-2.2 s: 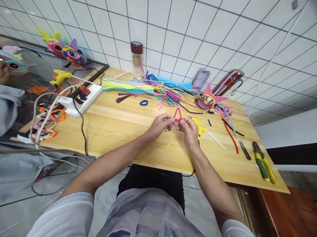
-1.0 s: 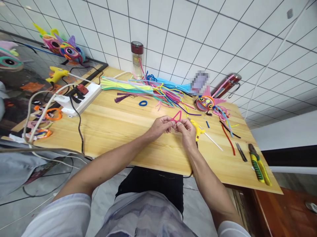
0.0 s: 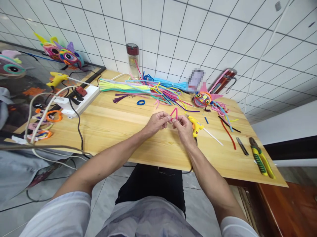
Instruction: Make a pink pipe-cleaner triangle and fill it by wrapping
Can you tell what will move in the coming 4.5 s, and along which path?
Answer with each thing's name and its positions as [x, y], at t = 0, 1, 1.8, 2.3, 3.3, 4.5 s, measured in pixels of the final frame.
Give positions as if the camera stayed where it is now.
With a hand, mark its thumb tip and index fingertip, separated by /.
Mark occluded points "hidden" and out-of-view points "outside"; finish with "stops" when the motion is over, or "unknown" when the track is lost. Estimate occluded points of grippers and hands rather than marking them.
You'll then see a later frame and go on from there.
right hand: [172, 119]/[174, 121] [177, 118]/[178, 122] [180, 117]/[179, 120] [171, 119]/[172, 119] [175, 114]/[175, 117] [170, 119]/[170, 121]

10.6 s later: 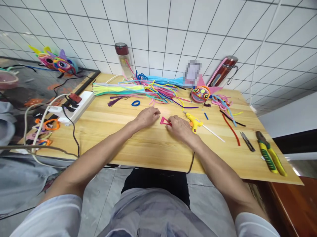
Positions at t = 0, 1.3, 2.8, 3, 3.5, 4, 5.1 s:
pink pipe-cleaner triangle: [165, 121] [167, 116] [165, 119] [164, 119] [164, 119] [168, 115] [167, 115]
left hand: [157, 116]/[160, 116] [165, 118]/[163, 119] [164, 122]/[166, 123] [164, 123]/[167, 123] [165, 123]/[166, 123] [163, 116]/[162, 115] [167, 119]/[164, 119]
right hand: [168, 125]/[168, 123] [171, 118]/[172, 116] [167, 121]/[169, 121] [167, 121]/[169, 121] [167, 121]/[169, 121] [170, 117]/[174, 117] [169, 118]/[172, 119]

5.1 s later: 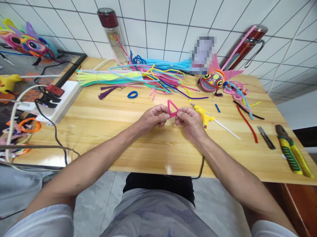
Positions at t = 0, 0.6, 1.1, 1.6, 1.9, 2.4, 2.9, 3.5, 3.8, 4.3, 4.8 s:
pink pipe-cleaner triangle: [172, 109] [168, 109] [168, 109] [168, 110] [168, 110] [168, 110] [168, 110] [160, 102] [151, 98] [166, 107] [168, 112]
left hand: [173, 116]/[168, 114] [173, 116]/[167, 115] [172, 116]/[166, 116] [172, 117]/[166, 117] [173, 117]/[166, 117] [172, 117]/[165, 118] [171, 117]/[165, 118] [163, 108]/[157, 110] [153, 105]/[147, 104] [170, 113]/[163, 116] [169, 119]/[167, 121]
right hand: [175, 114]/[178, 113] [171, 115]/[173, 114] [172, 115]/[174, 117] [170, 116]/[173, 118] [170, 116]/[172, 117] [170, 116]/[172, 118] [170, 116]/[171, 117] [172, 115]/[172, 115] [171, 116]/[171, 115] [171, 115]/[172, 115] [172, 116]/[174, 119]

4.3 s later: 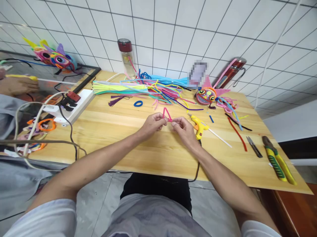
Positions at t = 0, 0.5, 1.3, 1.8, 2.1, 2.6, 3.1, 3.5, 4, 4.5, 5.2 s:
pink pipe-cleaner triangle: [167, 116] [169, 120] [160, 106] [161, 103] [167, 109] [166, 117] [166, 116] [165, 114] [167, 116] [163, 114] [164, 115]
red pipe cleaner: [238, 133] [238, 133] [238, 133] [238, 133] [236, 129] [232, 122] [227, 120] [227, 129] stops
left hand: [170, 121]/[164, 123] [170, 126]/[167, 128] [162, 113]/[157, 114] [164, 110]/[159, 109] [169, 116]/[165, 115] [167, 124]/[164, 124] [168, 122]/[164, 125] [168, 119]/[163, 123] [168, 122]/[166, 123] [165, 117]/[164, 120] [167, 118]/[165, 121]
right hand: [172, 123]/[172, 123] [172, 123]/[173, 126] [170, 123]/[171, 125] [184, 115]/[183, 118] [232, 107]/[229, 109] [235, 127]/[234, 127] [231, 124]/[226, 122] [196, 118]/[194, 117] [170, 121]/[173, 126] [175, 96]/[174, 97] [172, 94]/[172, 95]

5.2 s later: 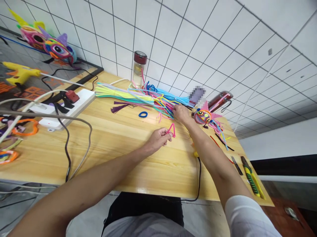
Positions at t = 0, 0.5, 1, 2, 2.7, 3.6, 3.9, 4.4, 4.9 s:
long pink pipe cleaner: hidden hidden [161, 106] hidden [216, 142] [213, 145] [211, 143] [215, 145] [215, 147]
left hand: [174, 135]/[170, 137] [174, 134]/[169, 137] [172, 131]/[168, 134] [173, 133]/[169, 135] [173, 134]/[168, 134] [175, 136]/[170, 136] [177, 140]/[173, 139] stops

